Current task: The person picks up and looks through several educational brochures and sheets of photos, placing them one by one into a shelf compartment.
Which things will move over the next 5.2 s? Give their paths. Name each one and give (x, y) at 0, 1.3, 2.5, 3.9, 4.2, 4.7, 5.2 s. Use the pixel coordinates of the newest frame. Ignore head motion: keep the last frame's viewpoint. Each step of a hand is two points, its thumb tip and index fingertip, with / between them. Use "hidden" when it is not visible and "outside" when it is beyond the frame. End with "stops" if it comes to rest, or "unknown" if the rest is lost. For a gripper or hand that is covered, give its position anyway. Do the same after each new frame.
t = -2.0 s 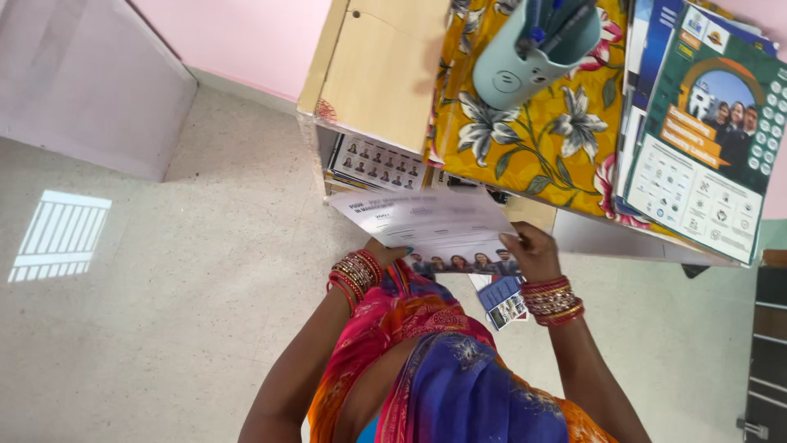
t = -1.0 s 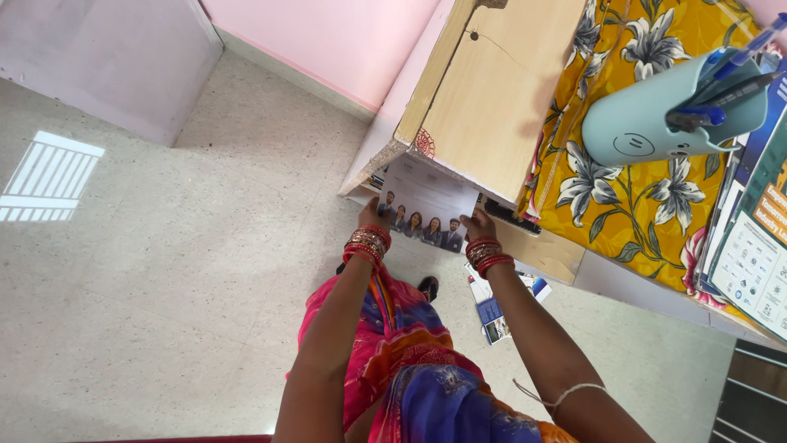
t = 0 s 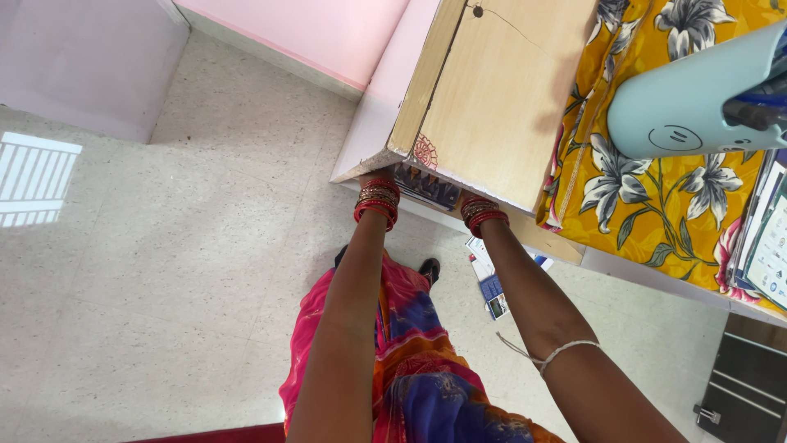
white brochure with five people pictured: (427, 187) (400, 167) stops
green industry leaders brochure: (773, 246) (773, 246) outside outside (511, 302) (468, 240) (434, 190)
left hand: (386, 162)/(382, 160) (417, 227)/(412, 211) (757, 287)/(761, 255) (721, 330)/(731, 303) (485, 295)/(491, 280) (431, 279)/(427, 271) (392, 217)/(379, 200)
right hand: (461, 208)/(468, 205) (595, 351)/(581, 334) outside outside (664, 335)/(663, 327) (520, 259)/(517, 253) (468, 214)/(470, 212)

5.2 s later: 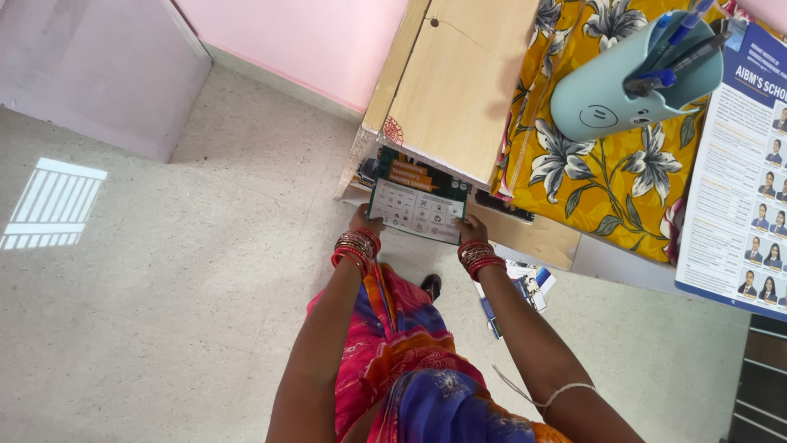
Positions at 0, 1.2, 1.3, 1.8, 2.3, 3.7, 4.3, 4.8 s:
AIBM's Scholarships photo sheet: (744, 178) (744, 178) (744, 178) (744, 178) (767, 206) (770, 221) (708, 227) (520, 296)
left hand: (383, 219)/(372, 205) (378, 192)/(357, 172) (380, 201)/(359, 180) (404, 245)/(401, 234) (513, 295)/(519, 283) (672, 266)/(679, 247) (664, 279)/(660, 262) (475, 309)/(462, 302)
right hand: (453, 215)/(456, 214) (448, 213)/(452, 207) (450, 230)/(451, 221) (677, 304)/(716, 284) (757, 316)/(762, 313) (765, 334)/(752, 319) (757, 332)/(761, 321) (598, 320)/(595, 312)

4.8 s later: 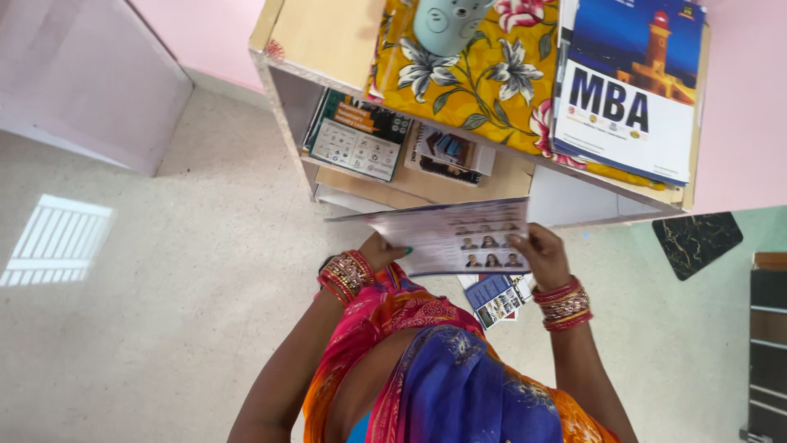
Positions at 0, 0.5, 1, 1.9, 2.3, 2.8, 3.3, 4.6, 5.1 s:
AIBM's Scholarships photo sheet: (449, 236) (390, 183) (363, 166) (367, 171) (365, 141) stops
blue MBA lighthouse brochure: (631, 84) (631, 84) (631, 84) (631, 84) (631, 84) (623, 82) (637, 82) (632, 155) (608, 160)
left hand: (408, 253)/(400, 252) (361, 219)/(361, 210) (328, 192)/(322, 181) (330, 159)/(315, 151) (357, 201)/(353, 187) (510, 195)/(522, 181) (562, 155)/(568, 132) (573, 161)/(576, 115) (535, 190)/(533, 174)
right hand: (513, 242)/(512, 237) (432, 204)/(430, 203) (396, 190)/(398, 192) (382, 165)/(394, 156) (492, 205)/(484, 196) (643, 141)/(691, 134) (670, 147)/(707, 133) (650, 233)/(658, 222) (619, 246)/(614, 243)

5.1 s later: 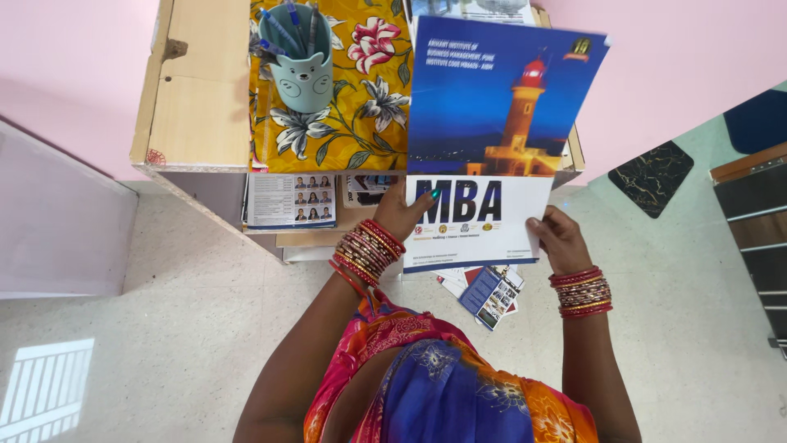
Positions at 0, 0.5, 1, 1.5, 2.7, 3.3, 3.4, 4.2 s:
blue MBA lighthouse brochure: (492, 148) (443, 189) (337, 254) (311, 211) (292, 209) (290, 212) (290, 211) (291, 197)
left hand: (431, 197)/(428, 183) (384, 247)/(387, 242) (335, 300)/(336, 296) (302, 252)/(295, 246) (261, 230)/(258, 222) (267, 226)/(247, 223) (271, 226)/(255, 223) (321, 247)/(313, 238)
right hand: (533, 219)/(529, 217) (482, 234)/(478, 222) (387, 255)/(387, 248) (352, 218)/(356, 217) (333, 214)/(343, 217) (331, 215)/(341, 216) (330, 217)/(339, 216) (431, 191)/(430, 180)

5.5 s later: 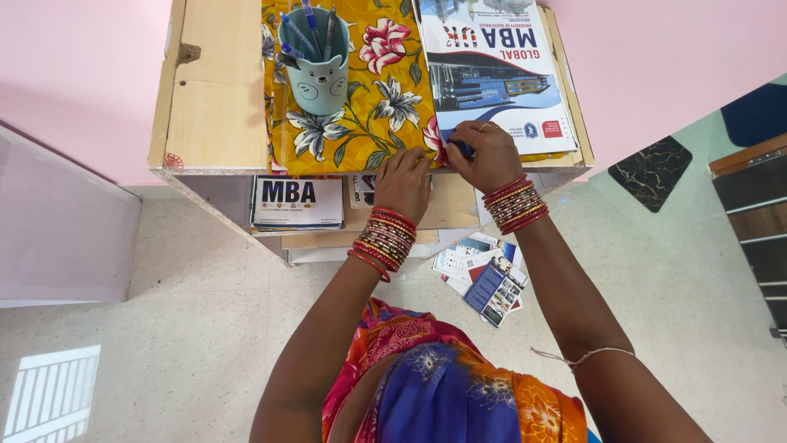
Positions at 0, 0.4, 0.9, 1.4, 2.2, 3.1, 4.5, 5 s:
Global MBA UK brochure: (494, 71) (498, 67) (499, 71) (487, 102) (487, 129) (551, 106) (476, 255) (349, 185)
placement highlights flyer: hidden hidden hidden hidden hidden (445, 112) (316, 249) (166, 415)
left hand: (427, 177)/(428, 161) (429, 177)/(429, 160) (446, 164)/(449, 157) (445, 156)/(438, 147) (437, 169)/(446, 174) (434, 132)/(430, 140) (217, 339)/(221, 322) outside
right hand: (451, 147)/(454, 139) (474, 159)/(474, 145) (465, 153)/(468, 147) (468, 181)/(472, 179) (561, 175)/(569, 170) (624, 164)/(617, 161) (533, 230)/(528, 221) (401, 193)/(400, 189)

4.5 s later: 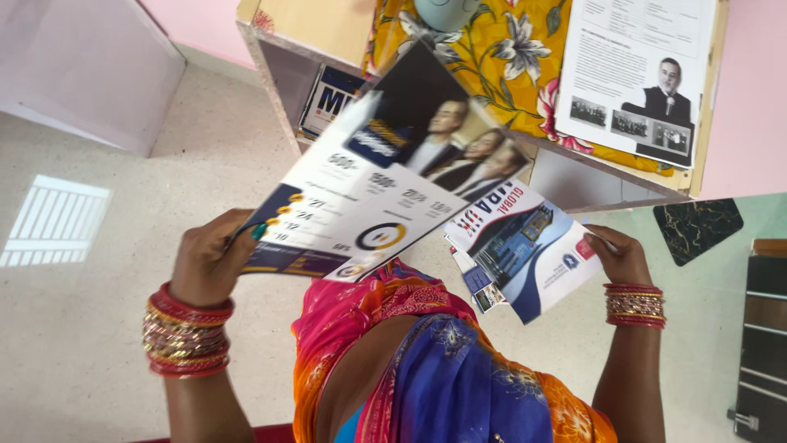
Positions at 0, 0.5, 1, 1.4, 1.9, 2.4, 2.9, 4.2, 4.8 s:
Global MBA UK brochure: (516, 244) (409, 125) (358, 114) (354, 120) (357, 127) (350, 127) (359, 102) stops
placement highlights flyer: (381, 178) (175, 283) (180, 237) (179, 217) (182, 203) (214, 197) (305, 211) (392, 254) (382, 257)
left hand: (256, 232)/(265, 217) (159, 321)/(157, 313) (160, 286)/(161, 283) (163, 263)/(164, 259) (164, 246)/(166, 243) (178, 227)/(185, 224) (256, 248)/(264, 243) (323, 273)/(331, 251) (317, 253)/(327, 220)
right hand: (588, 241)/(586, 230) (461, 153)/(461, 148) (402, 137)/(401, 138) (388, 142)/(390, 146) (387, 139)/(402, 146) (366, 157)/(378, 164) (348, 194)/(345, 192) (463, 229)/(449, 216) (461, 240)/(440, 219)

